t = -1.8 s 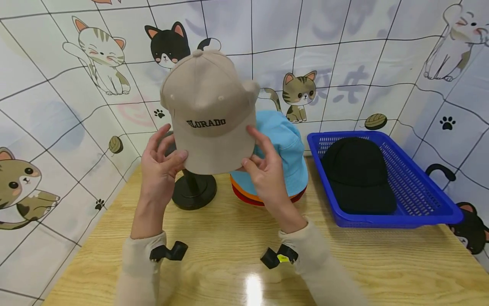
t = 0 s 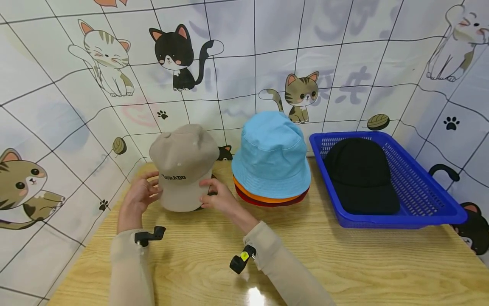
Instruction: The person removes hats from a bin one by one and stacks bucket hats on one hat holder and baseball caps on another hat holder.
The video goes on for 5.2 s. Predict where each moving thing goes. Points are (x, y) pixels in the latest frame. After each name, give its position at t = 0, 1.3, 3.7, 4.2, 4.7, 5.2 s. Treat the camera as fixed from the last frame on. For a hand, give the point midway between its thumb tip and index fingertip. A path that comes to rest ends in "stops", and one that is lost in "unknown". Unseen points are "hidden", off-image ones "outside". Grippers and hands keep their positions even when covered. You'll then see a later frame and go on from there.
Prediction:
plain black baseball cap: (361, 174) (361, 174) (359, 160) (366, 144) (374, 122) (373, 119)
left hand: (164, 180) (143, 162) (342, 193) stops
right hand: (201, 192) (208, 191) (397, 167) (408, 153) (405, 146) (408, 141)

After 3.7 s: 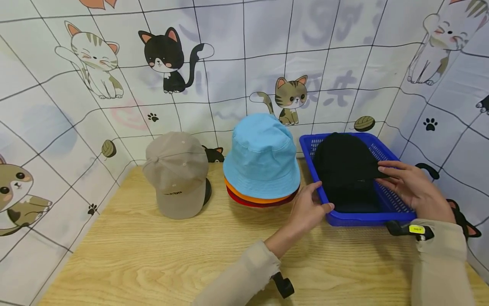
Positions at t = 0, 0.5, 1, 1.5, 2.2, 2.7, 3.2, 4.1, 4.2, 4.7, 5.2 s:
plain black baseball cap: (346, 160) (353, 144) (359, 123) (357, 120) (345, 103) (307, 111) (245, 121) (170, 147) (168, 149) (169, 166) (175, 173)
left hand: (331, 192) (331, 192) (330, 191) (329, 191) (309, 154) (271, 147) (214, 158) (142, 168) (140, 170) (144, 185) (156, 200)
right hand: (381, 166) (391, 153) (389, 146) (391, 142) (387, 140) (350, 150) (284, 155) (196, 170) (193, 172) (193, 192) (194, 205)

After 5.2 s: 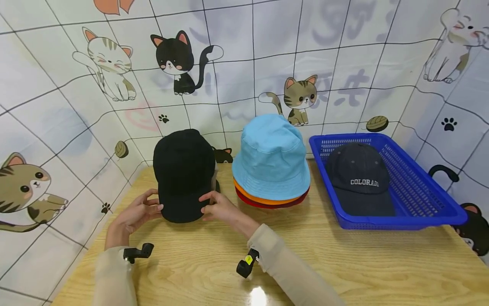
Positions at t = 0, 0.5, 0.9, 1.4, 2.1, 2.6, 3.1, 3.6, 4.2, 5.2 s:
navy Colorado baseball cap: (360, 178) (360, 178) (360, 178) (360, 178) (360, 178) (360, 178) (357, 168) (355, 164) (358, 162) (391, 109)
left hand: (166, 199) (169, 199) (145, 169) (195, 165) (325, 206) (346, 200) (346, 199) (345, 198) (343, 198) (336, 176)
right hand: (202, 205) (206, 206) (216, 203) (253, 187) (374, 155) unknown

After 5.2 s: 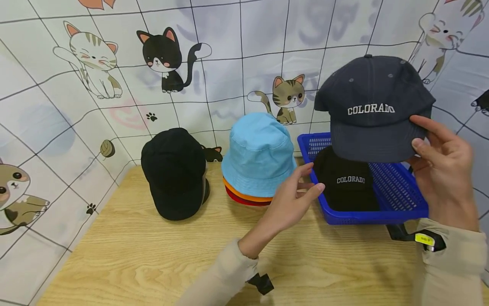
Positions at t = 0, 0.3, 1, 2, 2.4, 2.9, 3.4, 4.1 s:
navy Colorado baseball cap: (373, 108) (334, 101) (212, 131) (163, 129) (170, 145) (169, 169) (171, 173) (172, 173)
left hand: (322, 173) (282, 163) (197, 160) (138, 154) (136, 164) (144, 186) (150, 193) (140, 175)
right hand: (416, 127) (381, 130) (252, 153) (185, 150) (184, 168) (183, 195) (187, 202) (190, 202)

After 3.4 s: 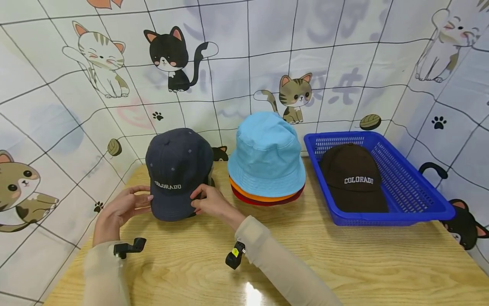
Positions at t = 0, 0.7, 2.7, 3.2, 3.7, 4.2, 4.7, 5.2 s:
brown Colorado baseball cap: (353, 177) (353, 177) (353, 177) (354, 172) (355, 166) (356, 160) (365, 149) (378, 129)
left hand: (156, 192) (146, 174) (335, 202) (342, 204) stops

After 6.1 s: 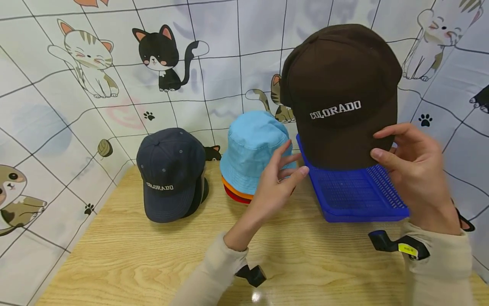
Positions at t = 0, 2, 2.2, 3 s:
brown Colorado baseball cap: (342, 97) (162, 145) (161, 153) hidden
right hand: (377, 145) (182, 173) (181, 182) unknown

